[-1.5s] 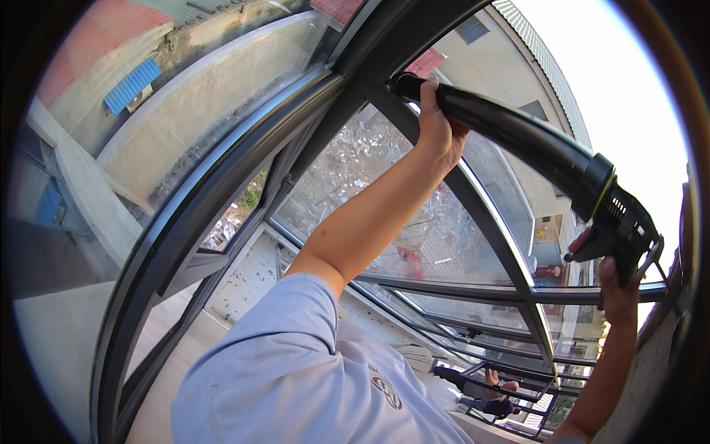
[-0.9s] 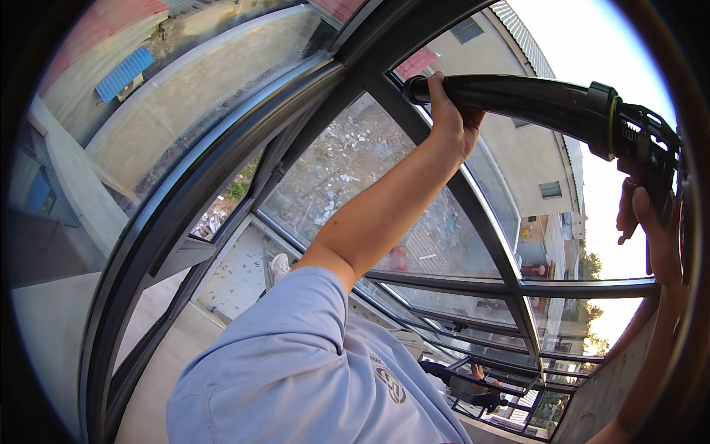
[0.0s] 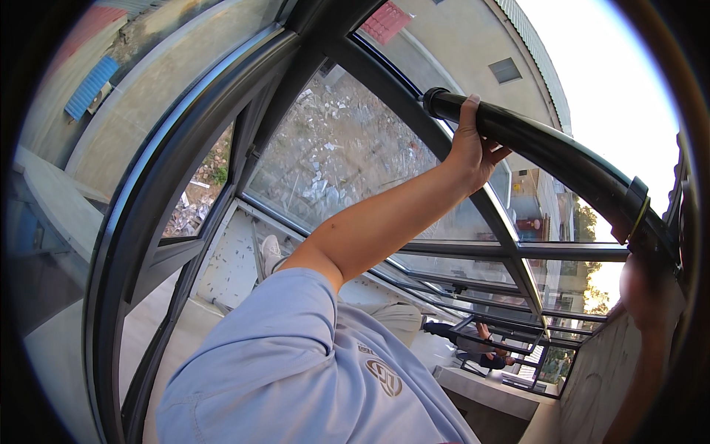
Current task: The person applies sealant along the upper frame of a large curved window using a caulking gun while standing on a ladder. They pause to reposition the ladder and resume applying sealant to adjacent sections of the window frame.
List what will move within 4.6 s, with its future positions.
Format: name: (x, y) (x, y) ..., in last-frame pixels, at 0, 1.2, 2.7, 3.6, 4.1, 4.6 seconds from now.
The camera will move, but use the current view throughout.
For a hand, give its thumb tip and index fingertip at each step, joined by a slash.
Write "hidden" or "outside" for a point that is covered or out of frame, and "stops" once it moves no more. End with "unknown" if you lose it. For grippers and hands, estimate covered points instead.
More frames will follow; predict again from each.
black caulking gun: (588, 178) (579, 252) (564, 302) (513, 326) stops
left hand: (471, 95)/(493, 117) (515, 176)/(533, 192) (531, 233)/(531, 246) (508, 240)/(511, 260) (512, 243)/(513, 264) (510, 254)/(519, 262)
right hand: (628, 272)/(631, 255) (602, 329)/(614, 297) (585, 364)/(563, 362) (500, 388)/(526, 358) (499, 387)/(516, 364) (500, 384)/(519, 361)

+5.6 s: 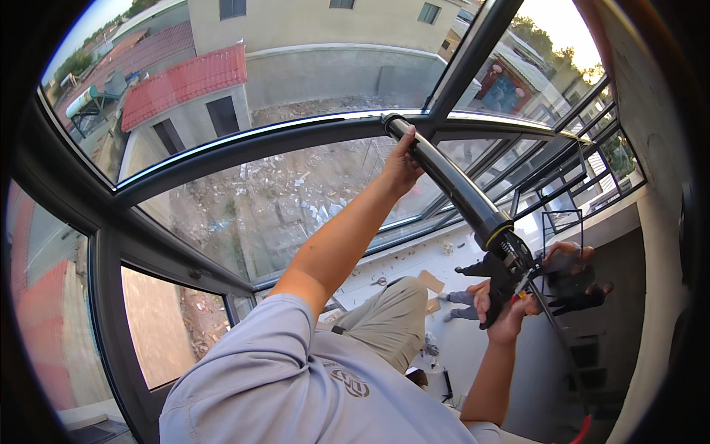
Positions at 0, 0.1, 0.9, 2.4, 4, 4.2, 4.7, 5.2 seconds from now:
black caulking gun: (479, 211) (478, 213) (468, 261) (85, 55) hidden (54, 81) (56, 85) (104, 43)
left hand: (409, 128)/(422, 142) (409, 129)/(420, 143) (430, 150)/(433, 153) unknown
right hand: (523, 296)/(492, 300) (517, 299)/(485, 299) (452, 318)/(450, 323) (159, 58)/(128, 3) (145, 51)/(104, 9) (133, 82)/(95, 47) (117, 121)/(111, 97) (197, 113)/(219, 79)

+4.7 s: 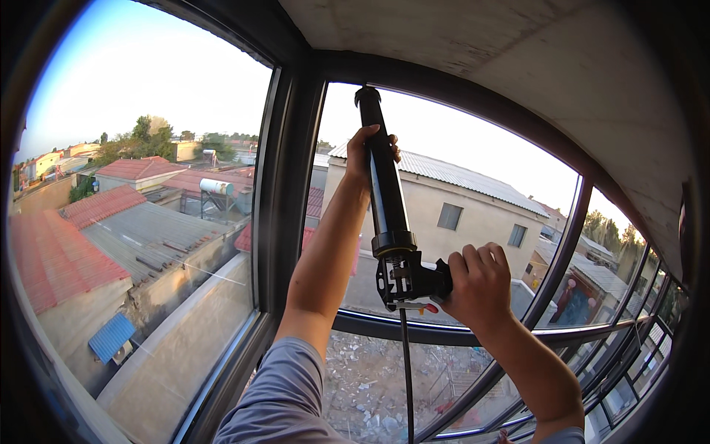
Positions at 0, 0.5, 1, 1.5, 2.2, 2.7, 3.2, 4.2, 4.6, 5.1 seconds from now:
black caulking gun: (390, 220) (429, 231) (459, 244) (485, 253) (541, 272) (570, 278) (585, 283) (597, 286) (599, 277) (631, 244)
left hand: (374, 126)/(391, 136) (417, 136)/(426, 145) (443, 146)/(456, 159) (471, 158)/(480, 169) (535, 186)/(539, 196) (565, 199)/(567, 207) (583, 211)/(584, 218) (597, 221)/(597, 224) (600, 217)/(594, 217) (610, 197)/(586, 196)
right hand: (439, 279)/(460, 272) (467, 297)/(493, 290) (487, 305)/(503, 272) (513, 311)/(526, 287) (556, 321)/(572, 312) (580, 323)/(594, 318) (593, 324)/(605, 322) (604, 321)/(614, 313) (597, 334)/(611, 297) (623, 291)/(625, 283)

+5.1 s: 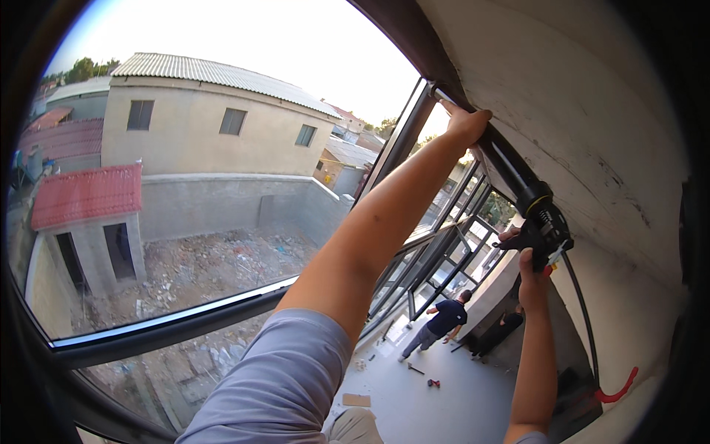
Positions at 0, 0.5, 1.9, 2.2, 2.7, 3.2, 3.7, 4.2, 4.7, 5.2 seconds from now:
black caulking gun: (524, 183) (533, 165) (521, 188) (522, 196) (516, 212) (487, 263) (443, 308) (416, 330) (408, 338) (430, 319)
left hand: (485, 112)/(437, 101) (487, 106)/(439, 99) (466, 136)/(418, 138) (472, 140)/(426, 142) (469, 152)/(421, 152) (450, 188)/(406, 186) (421, 232)/(384, 224) (401, 263)/(368, 251) (393, 271)/(363, 256) (402, 265)/(359, 247)
right hand: (525, 250)/(516, 232) (549, 231)/(523, 229) (545, 255)/(526, 285) (541, 261)/(524, 278) (536, 276)/(509, 272) (485, 332)/(483, 320) (433, 369)/(439, 373) (408, 383)/(419, 386) (401, 397)/(417, 378) (448, 374)/(457, 342)

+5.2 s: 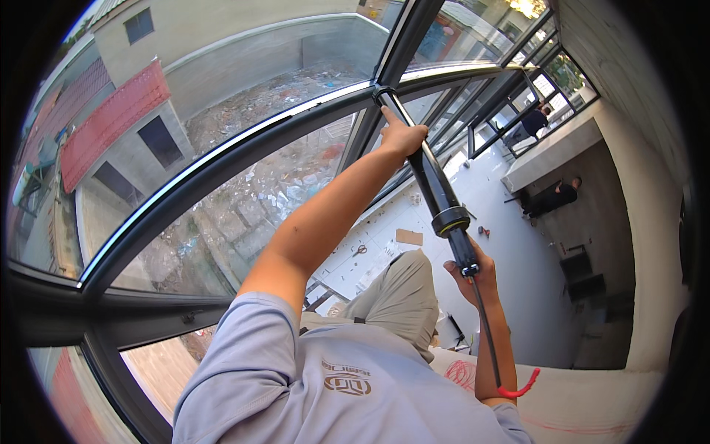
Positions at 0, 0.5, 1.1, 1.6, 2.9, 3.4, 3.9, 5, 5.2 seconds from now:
black caulking gun: (442, 200) (498, 158) (516, 146) (520, 141) (513, 138) (515, 143) (422, 279) (380, 262) (364, 260)
left hand: (422, 133)/(376, 109) (427, 93)/(431, 104) (431, 88)/(426, 101) (417, 85)/(407, 103) (368, 86)/(359, 116) (354, 87)/(351, 117) (277, 240)/(295, 248) (408, 233)/(398, 240) (387, 219)/(378, 235)
right hand: (445, 266)/(463, 234) (522, 216)/(502, 207) (553, 201)/(528, 209) (568, 199)/(542, 209) (597, 226)/(558, 225) (601, 232)/(560, 230) (548, 315)/(484, 293) (350, 269)/(344, 278) (336, 268)/(331, 275)

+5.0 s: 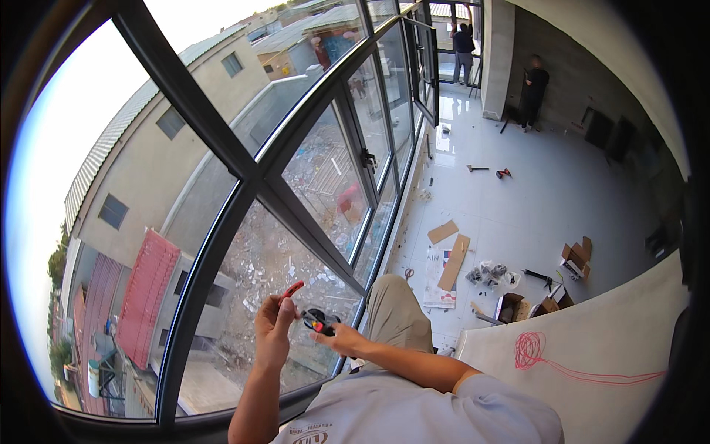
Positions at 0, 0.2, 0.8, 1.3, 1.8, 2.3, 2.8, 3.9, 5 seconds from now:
black caulking gun: (319, 321) (317, 324) (325, 318) (331, 320) (305, 332) (286, 353) (288, 354) (287, 352) (290, 342)
left hand: (285, 299)/(293, 306) (281, 292)/(290, 306) (270, 282)/(281, 290) (284, 293)/(288, 300) (280, 316)/(285, 331) (269, 341)/(273, 359) (278, 347)/(276, 365) (265, 346)/(267, 362) (266, 333)/(262, 348)
right hand: (311, 336)/(327, 340) (308, 338)/(322, 341) (333, 336)/(339, 322) (435, 340)/(433, 350) (445, 326)/(436, 335) (444, 327)/(441, 338) (447, 325)/(448, 337) stops

